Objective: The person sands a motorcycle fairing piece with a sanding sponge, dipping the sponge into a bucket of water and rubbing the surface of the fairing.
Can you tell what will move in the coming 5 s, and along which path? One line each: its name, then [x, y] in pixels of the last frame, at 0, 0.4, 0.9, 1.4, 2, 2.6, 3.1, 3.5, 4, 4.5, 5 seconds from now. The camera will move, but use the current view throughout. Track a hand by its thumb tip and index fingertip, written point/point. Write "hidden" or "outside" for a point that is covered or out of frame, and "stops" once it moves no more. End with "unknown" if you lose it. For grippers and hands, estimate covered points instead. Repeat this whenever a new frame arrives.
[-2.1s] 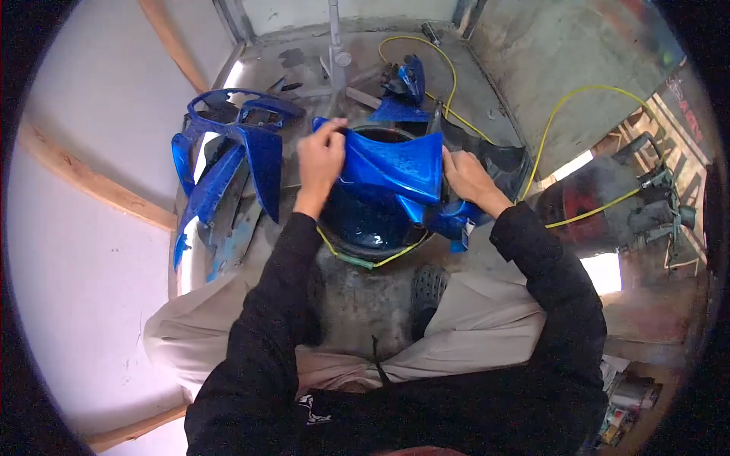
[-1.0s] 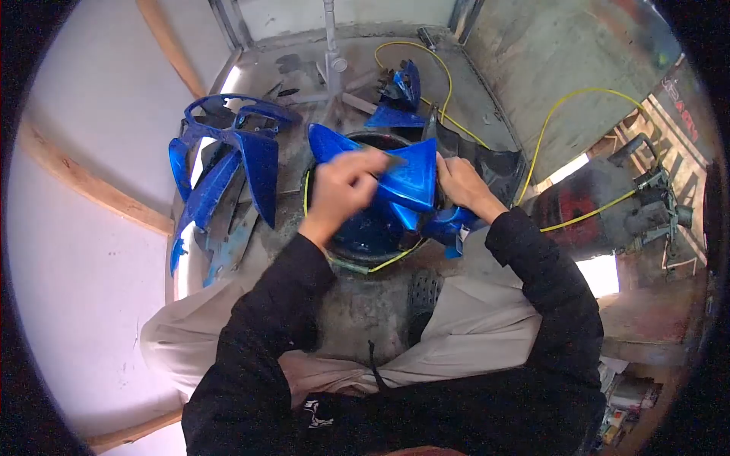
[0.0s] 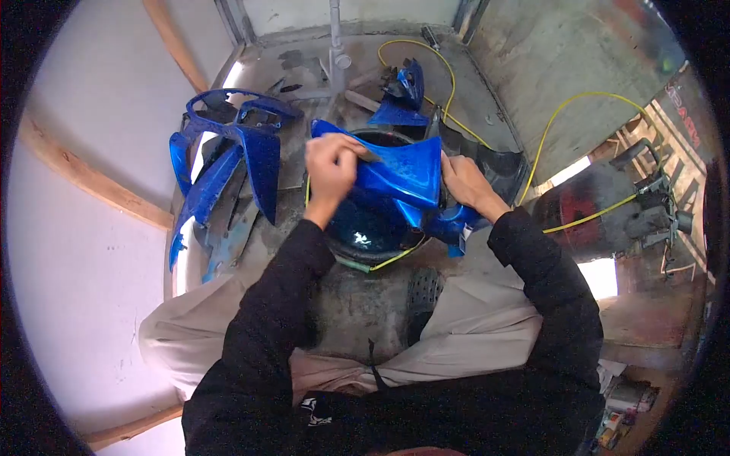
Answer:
blue motorcycle handlebar fairing: [397, 174] [397, 174] [403, 169] [398, 170] [399, 171] [399, 171] [404, 172] [411, 180] [408, 159] [403, 175] [400, 184]
gray-green sanding sponge sheet: [367, 154] [356, 148] [397, 185] [363, 153] [362, 157] [360, 162] [387, 154] [413, 165] [421, 180] [393, 151] [390, 159]
left hand: [348, 145]/[358, 151] [334, 140]/[347, 144] [377, 172]/[386, 179] [343, 148]/[353, 149] [343, 148]/[353, 150] [342, 151]/[354, 153] [365, 158]/[380, 153] [391, 181]/[408, 162] [391, 187]/[410, 176] [371, 157]/[383, 146] [365, 173]/[384, 154]
right hand: [440, 147]/[449, 169] [438, 145]/[447, 168] [439, 146]/[448, 171] [439, 144]/[450, 167] [438, 149]/[449, 174] [438, 150]/[448, 175] [441, 143]/[450, 166] [438, 149]/[446, 169] [439, 150]/[445, 174] [442, 152]/[443, 155] [420, 224]/[440, 142]

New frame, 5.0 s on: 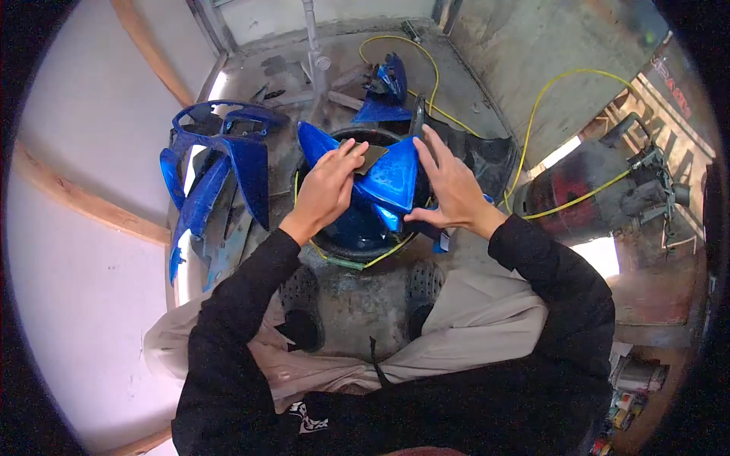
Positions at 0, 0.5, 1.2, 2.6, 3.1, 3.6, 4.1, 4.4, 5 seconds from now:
blue motorcycle handlebar fairing: [382, 180] [380, 165] [381, 162] [374, 157] [373, 177] [368, 165] [371, 177] [372, 178] [366, 170]
gray-green sanding sponge sheet: [371, 156] [387, 191] [393, 190] [401, 175] [347, 143] [391, 194] [346, 149] [345, 150] [397, 206]
left hand: [347, 172]/[363, 151] [354, 196]/[379, 179] [362, 205]/[388, 186] [372, 192]/[392, 168] [334, 168]/[347, 142] [361, 211]/[389, 189] [331, 167]/[341, 144] [327, 158]/[338, 140] [375, 219]/[393, 199]
right hand: [406, 218]/[418, 135] [404, 222]/[417, 143] [404, 219]/[423, 142] [406, 221]/[425, 192] [406, 221]/[423, 188] [406, 221]/[422, 187] [406, 222]/[420, 186] [408, 222]/[424, 187] [404, 222]/[419, 184]

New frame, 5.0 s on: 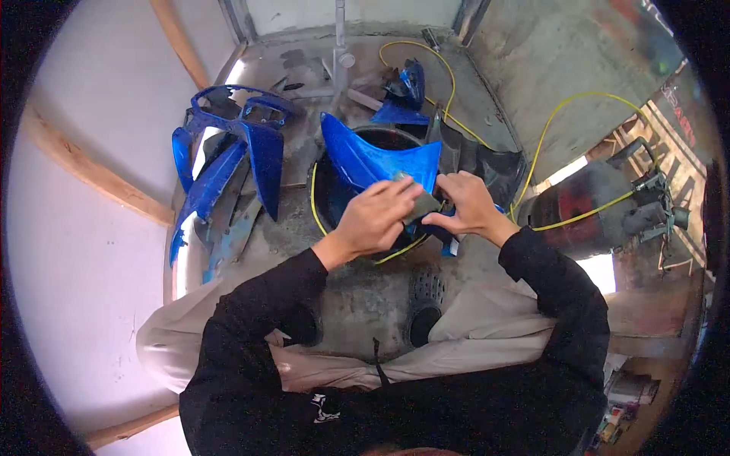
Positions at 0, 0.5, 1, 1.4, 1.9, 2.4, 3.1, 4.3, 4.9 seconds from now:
blue motorcycle handlebar fairing: [390, 166] [393, 177] [389, 160] [391, 168] [395, 176] [401, 176] [405, 180] [388, 164] [380, 160]
gray-green sanding sponge sheet: [420, 203] [356, 138] [404, 186] [430, 204] [364, 138] [390, 165] [399, 161] [416, 202] [423, 175]
left hand: [396, 214]/[417, 196] [351, 159]/[358, 141] [378, 193]/[395, 179] [402, 216]/[423, 196] [352, 157]/[360, 139] [370, 176]/[386, 157] [377, 172]/[393, 149] [387, 200]/[407, 186] [402, 186]/[419, 165]

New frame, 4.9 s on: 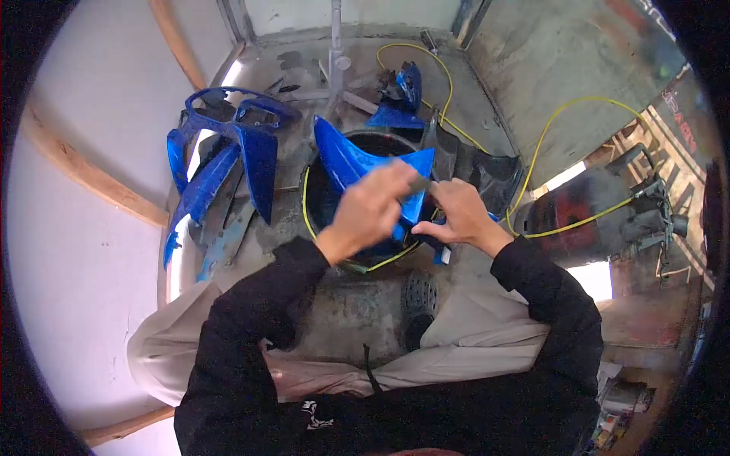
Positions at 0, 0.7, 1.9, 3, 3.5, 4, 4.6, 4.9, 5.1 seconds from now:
blue motorcycle handlebar fairing: [372, 166] [366, 176] [387, 183] [396, 166] stops
gray-green sanding sponge sheet: [415, 182] [447, 161] [325, 122] [356, 205] [346, 176] [348, 182] [351, 210] [358, 223] [351, 210]
left hand: [393, 193]/[411, 172] [430, 170]/[440, 142] [323, 125]/[323, 114] [349, 209]/[355, 206] [348, 189]/[347, 183] [343, 188]/[348, 176] [347, 204]/[351, 199] [349, 218]/[359, 216] [341, 209]/[355, 207]
right hand: [414, 227]/[433, 192] [415, 228]/[429, 191] [412, 231]/[429, 188] [448, 163]/[455, 135] [449, 163]/[453, 136] [446, 165]/[453, 137] [438, 178]/[453, 137] stops

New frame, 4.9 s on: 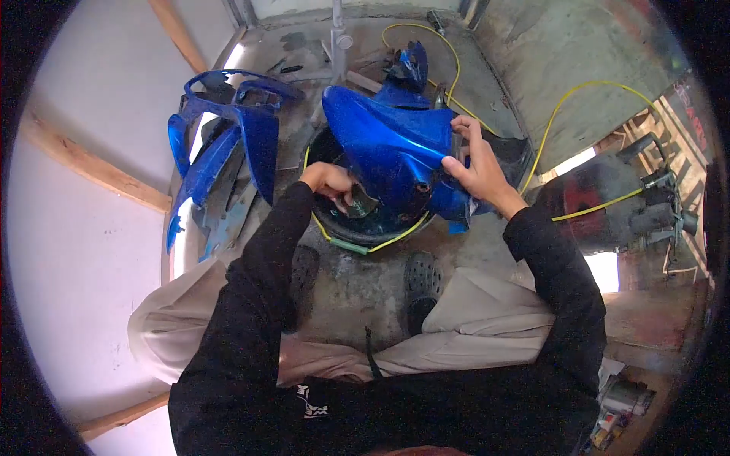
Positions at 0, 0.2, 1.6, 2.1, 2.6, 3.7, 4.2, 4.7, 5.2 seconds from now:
gray-green sanding sponge sheet: [360, 203] [352, 190] [326, 129] [353, 180] hidden [362, 198] [334, 179] [414, 119] [347, 85]
left hand: [351, 198]/[362, 196] [341, 189]/[357, 186] [313, 120]/[332, 121] [351, 178]/[351, 174] [352, 168]/[355, 160] [347, 186]/[360, 184] [325, 173]/[334, 170] [397, 104]/[410, 101] [333, 78]/[342, 68]
right hand: [442, 158]/[457, 116] [441, 158]/[457, 118] [431, 175]/[451, 124] [443, 156]/[458, 116] [442, 158]/[457, 116] [441, 158]/[457, 116] [439, 161]/[455, 121] [430, 177]/[452, 126] [424, 188]/[447, 133]

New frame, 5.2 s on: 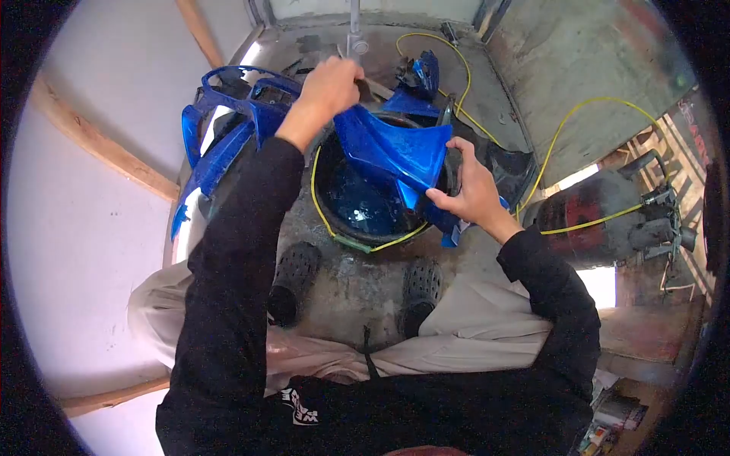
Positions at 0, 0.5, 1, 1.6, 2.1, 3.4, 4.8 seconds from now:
left hand: [348, 81]/[357, 72] [372, 160]/[395, 144] [333, 170]/[366, 127] [349, 199]/[390, 159] [335, 150]/[356, 114] [367, 182]/[415, 170] [379, 185]/[400, 169]
right hand: [429, 191]/[454, 140] [422, 201]/[447, 144] [422, 201]/[448, 141] [418, 207]/[445, 140] stops

